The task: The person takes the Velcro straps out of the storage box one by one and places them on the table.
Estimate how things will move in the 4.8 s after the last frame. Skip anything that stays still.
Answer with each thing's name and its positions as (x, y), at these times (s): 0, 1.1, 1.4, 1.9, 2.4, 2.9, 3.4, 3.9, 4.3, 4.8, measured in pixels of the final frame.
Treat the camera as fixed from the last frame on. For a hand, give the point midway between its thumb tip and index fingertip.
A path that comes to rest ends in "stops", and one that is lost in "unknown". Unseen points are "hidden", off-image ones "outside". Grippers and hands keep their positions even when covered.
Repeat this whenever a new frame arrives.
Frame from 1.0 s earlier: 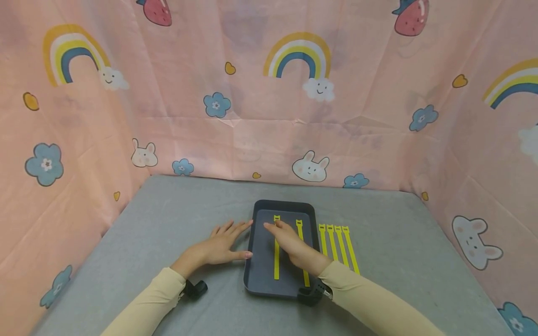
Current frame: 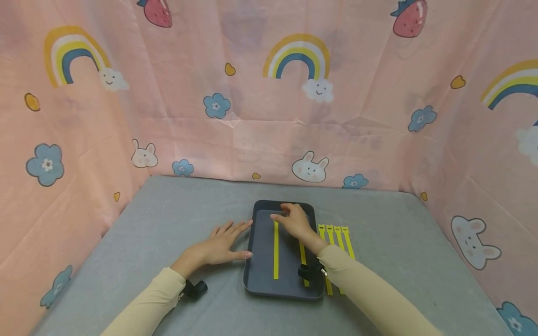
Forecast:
yellow Velcro strap: (277, 247) (276, 247) (276, 248) (276, 248) (273, 248) (271, 247) (275, 244) (283, 234) (295, 232) (331, 235)
right hand: (284, 210) (282, 217) (282, 217) (282, 218) (281, 218) (280, 216) (279, 210) (286, 202) (302, 197) (338, 196)

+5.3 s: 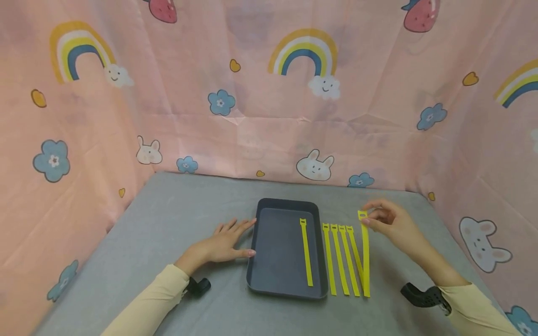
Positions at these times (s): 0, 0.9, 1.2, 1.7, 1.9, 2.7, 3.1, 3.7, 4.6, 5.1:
yellow Velcro strap: (366, 254) (374, 265) (372, 263) (369, 259) stops
right hand: (368, 215) (371, 225) (369, 225) (365, 225) (364, 226) (363, 227) (363, 227) (364, 227) (357, 203) (335, 217)

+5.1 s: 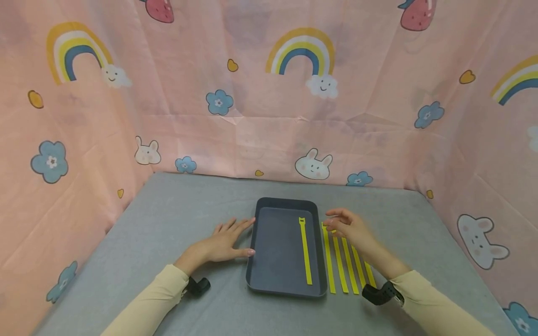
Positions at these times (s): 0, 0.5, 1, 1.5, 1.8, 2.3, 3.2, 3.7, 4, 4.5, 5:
yellow Velcro strap: (305, 250) (305, 250) (306, 250) (297, 249) (290, 248) (282, 248) stops
right hand: (334, 215) (315, 225) (309, 227) (301, 227) (292, 227) (286, 225) (291, 208) (290, 209) (289, 212) (288, 216) (289, 217)

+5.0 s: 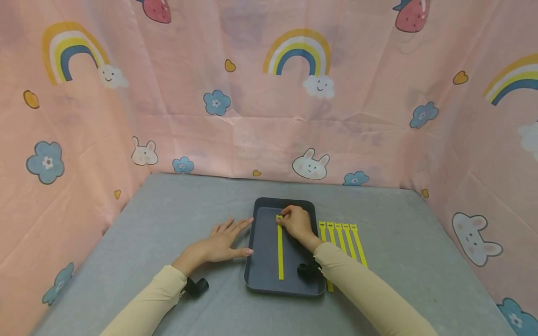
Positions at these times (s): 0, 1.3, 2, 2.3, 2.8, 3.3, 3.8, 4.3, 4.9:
yellow Velcro strap: (280, 247) (277, 243) (286, 227) (288, 228) (295, 228) (304, 228) (315, 227) (335, 231) (358, 238)
right hand: (287, 217) (284, 209) (291, 195) (296, 193) (302, 193) (312, 192) (324, 191) (344, 194) (366, 201)

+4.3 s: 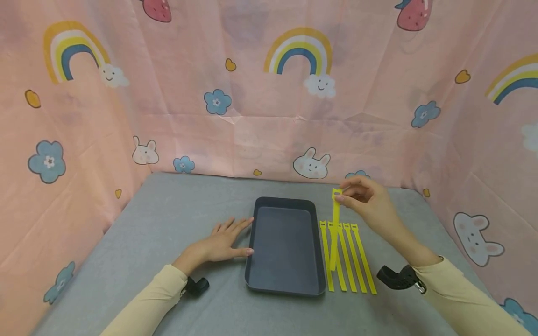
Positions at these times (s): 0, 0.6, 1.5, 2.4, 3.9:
yellow Velcro strap: (335, 231) (359, 238) (383, 252) (385, 255) hidden
right hand: (345, 194) (367, 201) (387, 213) (385, 218) unknown

